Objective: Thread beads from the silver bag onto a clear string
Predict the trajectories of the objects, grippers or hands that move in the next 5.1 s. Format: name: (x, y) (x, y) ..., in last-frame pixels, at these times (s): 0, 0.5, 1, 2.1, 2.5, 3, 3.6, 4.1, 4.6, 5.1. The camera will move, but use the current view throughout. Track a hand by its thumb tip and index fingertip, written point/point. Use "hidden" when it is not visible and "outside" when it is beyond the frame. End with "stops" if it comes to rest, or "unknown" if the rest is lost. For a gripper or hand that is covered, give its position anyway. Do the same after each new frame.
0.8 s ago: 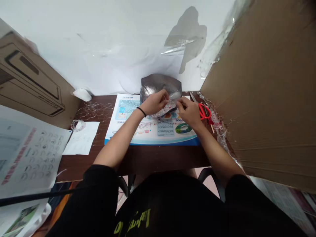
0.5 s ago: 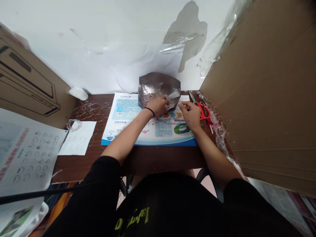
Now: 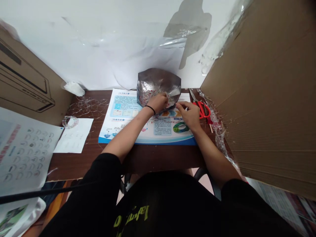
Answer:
clear beading string: (176, 105) (172, 109) (166, 116) (164, 116) (165, 116) (164, 117) (165, 116) (163, 116) (159, 113) (150, 115)
small bead: hidden (163, 109) (165, 114) (164, 115) (164, 115) (164, 115) (164, 115) (162, 116) (153, 110) hidden
left hand: (167, 104)/(167, 105) (162, 109)/(163, 108) (163, 116)/(165, 115) (164, 116)/(163, 116) (164, 116)/(163, 116) (164, 116)/(163, 116) (164, 117)/(163, 116) (164, 116)/(162, 118) (152, 105)/(151, 109) (128, 95)/(132, 99)
right hand: (177, 105)/(175, 104) (174, 108)/(173, 109) (169, 114)/(169, 116) (166, 116)/(166, 119) (167, 116)/(167, 119) (167, 116)/(167, 119) (166, 116)/(167, 119) (164, 116)/(163, 116) (166, 117)/(165, 117) (165, 122)/(164, 122)

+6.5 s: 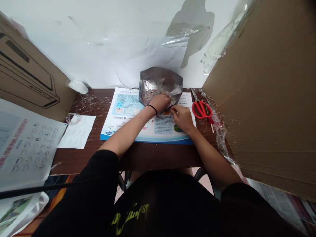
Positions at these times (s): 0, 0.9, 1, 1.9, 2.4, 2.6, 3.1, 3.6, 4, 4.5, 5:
clear beading string: (170, 111) (164, 115) stops
left hand: (169, 104)/(168, 106) (162, 117)/(161, 115) stops
right hand: (172, 110)/(169, 111) (166, 115)/(165, 113) (166, 115)/(165, 114) (166, 115)/(166, 117) stops

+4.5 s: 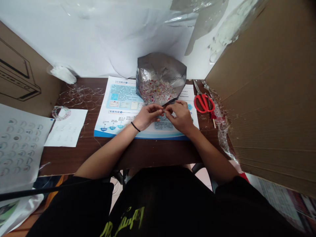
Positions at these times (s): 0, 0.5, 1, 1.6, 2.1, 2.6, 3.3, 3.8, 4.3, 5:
clear beading string: (164, 111) (164, 110) (164, 111) (162, 112) (154, 111) (156, 109) (172, 104) (175, 102) (167, 108) (165, 110)
left hand: (163, 112)/(162, 110) (163, 112)/(162, 110) (163, 111)/(163, 110) (164, 109)/(161, 115) (136, 93)/(139, 101) (141, 93)/(144, 101) (167, 97)/(165, 101) (166, 95)/(166, 96) (161, 107)/(158, 105) (161, 111)/(160, 110)
right hand: (166, 111)/(166, 113) (166, 111)/(166, 113) (165, 111)/(164, 111) (164, 113)/(164, 113) (167, 113)/(167, 114) (167, 110)/(165, 110) (174, 104)/(171, 106) (176, 102)/(174, 104) (170, 107)/(168, 107) (166, 110)/(165, 111)

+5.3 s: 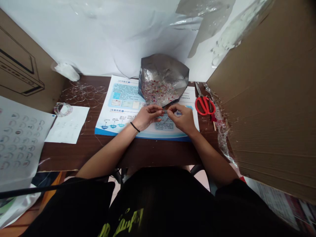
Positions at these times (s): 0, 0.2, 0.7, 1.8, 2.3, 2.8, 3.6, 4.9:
clear beading string: (166, 111) (166, 111) (165, 111) (152, 108) (167, 109) (184, 103) (175, 104) (167, 113)
small bead: hidden hidden hidden hidden hidden hidden (167, 96) (165, 112)
left hand: (162, 112)/(161, 110) (163, 112)/(163, 109) (163, 112)/(163, 112) (130, 85)/(132, 88) (169, 109)/(168, 112) (169, 99)/(169, 99) (167, 97)/(166, 100) (165, 112)/(162, 110)
right hand: (169, 112)/(168, 113) (168, 112)/(167, 114) (167, 113)/(166, 115) (166, 115)/(164, 115) (168, 111)/(167, 106) (187, 97)/(186, 100) (177, 104)/(175, 104) (168, 112)/(168, 114)

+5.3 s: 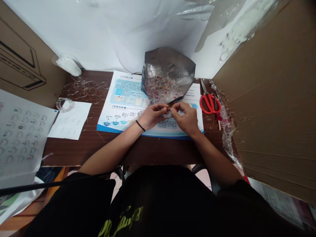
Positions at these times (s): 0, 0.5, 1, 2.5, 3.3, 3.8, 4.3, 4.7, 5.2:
clear beading string: (170, 109) (170, 108) (169, 109) (167, 109) (169, 106) (181, 102) (181, 100) (177, 103) (171, 108)
small bead: hidden hidden hidden hidden hidden hidden hidden (169, 98) (168, 106)
left hand: (168, 109)/(167, 108) (168, 109)/(167, 108) (168, 110)/(167, 108) (168, 107)/(166, 110) (166, 109)/(163, 111) (173, 94)/(175, 95) (176, 93)/(175, 94) (168, 99)/(171, 95) (168, 109)/(168, 104)
right hand: (173, 109)/(172, 112) (171, 110)/(171, 112) (171, 111)/(171, 112) (169, 110)/(168, 110) (174, 107)/(169, 104) (182, 101)/(180, 102) (182, 101)/(180, 100) (179, 103)/(176, 103) (173, 107)/(171, 107)

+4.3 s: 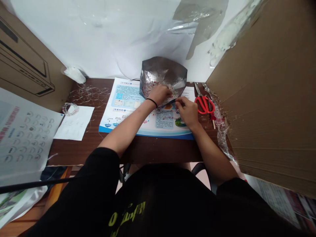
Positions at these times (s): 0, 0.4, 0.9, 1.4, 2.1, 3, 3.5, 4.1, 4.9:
clear beading string: (176, 102) (172, 104) (167, 109) (166, 109) (165, 109) (165, 109) (165, 109) (165, 109) (164, 111)
small bead: hidden (164, 100) (165, 108) (165, 108) (164, 108) stops
left hand: (172, 95)/(171, 96) (164, 101)/(167, 98) (164, 110)/(164, 106) (164, 109)/(165, 110) (164, 108)/(166, 111) (164, 108)/(166, 111) (165, 109)/(166, 111) (165, 109)/(166, 112) (165, 110)/(164, 115)
right hand: (177, 102)/(175, 102) (173, 104)/(171, 105) (168, 108)/(167, 108) (168, 108)/(166, 109) (167, 109)/(166, 110) (167, 109)/(166, 110) (167, 109)/(167, 109) (167, 109)/(167, 110) (164, 111)/(165, 111)

